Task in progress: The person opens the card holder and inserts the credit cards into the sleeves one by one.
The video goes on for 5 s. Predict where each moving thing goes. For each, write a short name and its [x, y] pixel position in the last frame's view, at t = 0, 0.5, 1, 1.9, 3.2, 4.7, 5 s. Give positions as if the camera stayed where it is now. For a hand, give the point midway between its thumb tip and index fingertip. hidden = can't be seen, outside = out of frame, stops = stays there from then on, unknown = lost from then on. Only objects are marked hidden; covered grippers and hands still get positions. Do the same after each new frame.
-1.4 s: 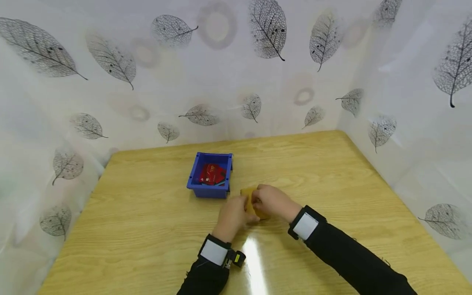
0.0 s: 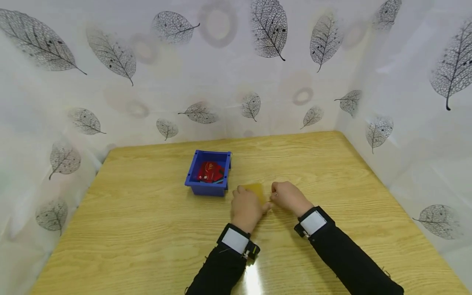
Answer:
yellow card holder: [255, 196] [251, 197] [237, 195] stops
left hand: [259, 203] [246, 194] [214, 199] [251, 191] [220, 197] [251, 188] [230, 186]
right hand: [274, 196] [270, 197] [269, 194] [262, 195] stops

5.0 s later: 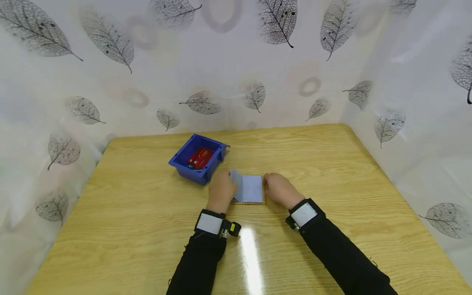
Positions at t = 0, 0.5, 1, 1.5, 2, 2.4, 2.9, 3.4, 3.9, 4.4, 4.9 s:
red VIP card: [201, 157] [201, 157] hidden hidden hidden [208, 135] [230, 143] [238, 180] [237, 187] [240, 188] [254, 188]
left hand: [232, 180] [224, 184] [200, 150] [200, 157] [204, 157] [203, 143] [233, 146] [234, 178] [233, 179] [236, 181] [248, 190]

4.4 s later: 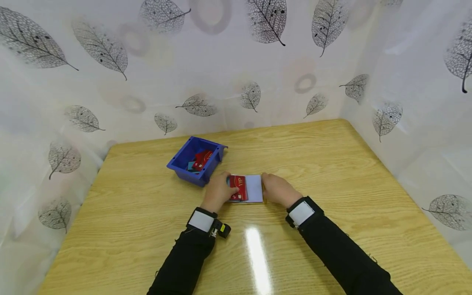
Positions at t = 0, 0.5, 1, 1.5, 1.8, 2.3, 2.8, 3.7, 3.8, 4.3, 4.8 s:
red VIP card: [238, 188] [252, 188] stops
red VIP card: [203, 159] [203, 159] [203, 159] [203, 159] [203, 159] [203, 159] [205, 155] [213, 151] [222, 157] [249, 174] [267, 178]
left hand: [234, 182] [246, 190] [239, 175] [195, 151] [193, 158] [197, 164] [198, 164] [212, 142] [223, 147] [245, 163] [258, 192]
right hand: [264, 186] [263, 187] [262, 188] [261, 187] [261, 188] [262, 188] [261, 189] [253, 175] [248, 167] [255, 170] [274, 176]

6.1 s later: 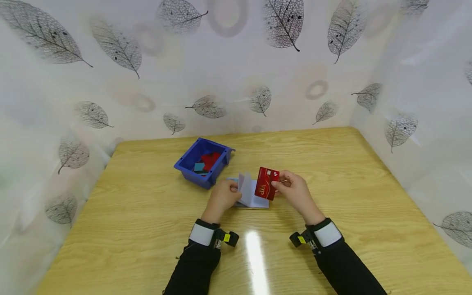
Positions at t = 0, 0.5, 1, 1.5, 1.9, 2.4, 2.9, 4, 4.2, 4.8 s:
red VIP card: hidden [244, 189] [236, 190] [234, 191] [234, 191] [235, 190] [234, 189] [233, 189] hidden hidden
red VIP card: [267, 184] [266, 177] [256, 183] [254, 192] [254, 192] [254, 194] [254, 199] [248, 190] [241, 190] [239, 191]
left hand: [239, 192] [240, 187] [227, 191] [228, 192] [227, 192] [227, 192] [227, 192] [227, 193] [231, 195] [232, 195]
right hand: [273, 182] [272, 175] [263, 178] [259, 183] [260, 183] [260, 184] [259, 189] [251, 181] [246, 182] [245, 188]

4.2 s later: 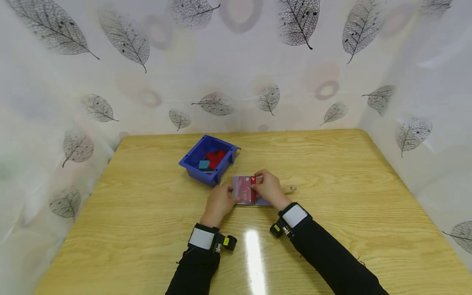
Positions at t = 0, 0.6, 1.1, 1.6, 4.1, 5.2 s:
right hand: [252, 182] [251, 188] [251, 194] [253, 192] [271, 199] [272, 195]

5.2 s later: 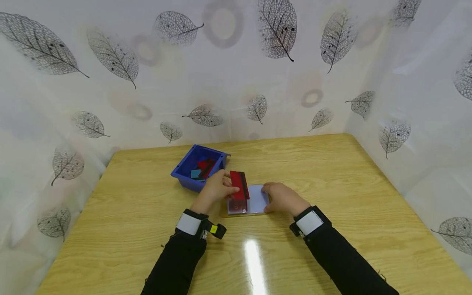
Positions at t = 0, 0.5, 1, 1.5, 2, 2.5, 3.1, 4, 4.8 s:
red card with black stripe: [239, 185] [242, 196] [243, 198] [244, 198] [247, 198] [254, 198] [259, 198] [256, 200] [240, 200]
left hand: [235, 182] [239, 190] [240, 192] [239, 192] [242, 200] [249, 193] [254, 189] [239, 202] [235, 198]
right hand: [263, 201] [263, 202] [263, 202] [263, 202] [262, 202] [262, 201] [261, 198] [254, 200] [243, 200]

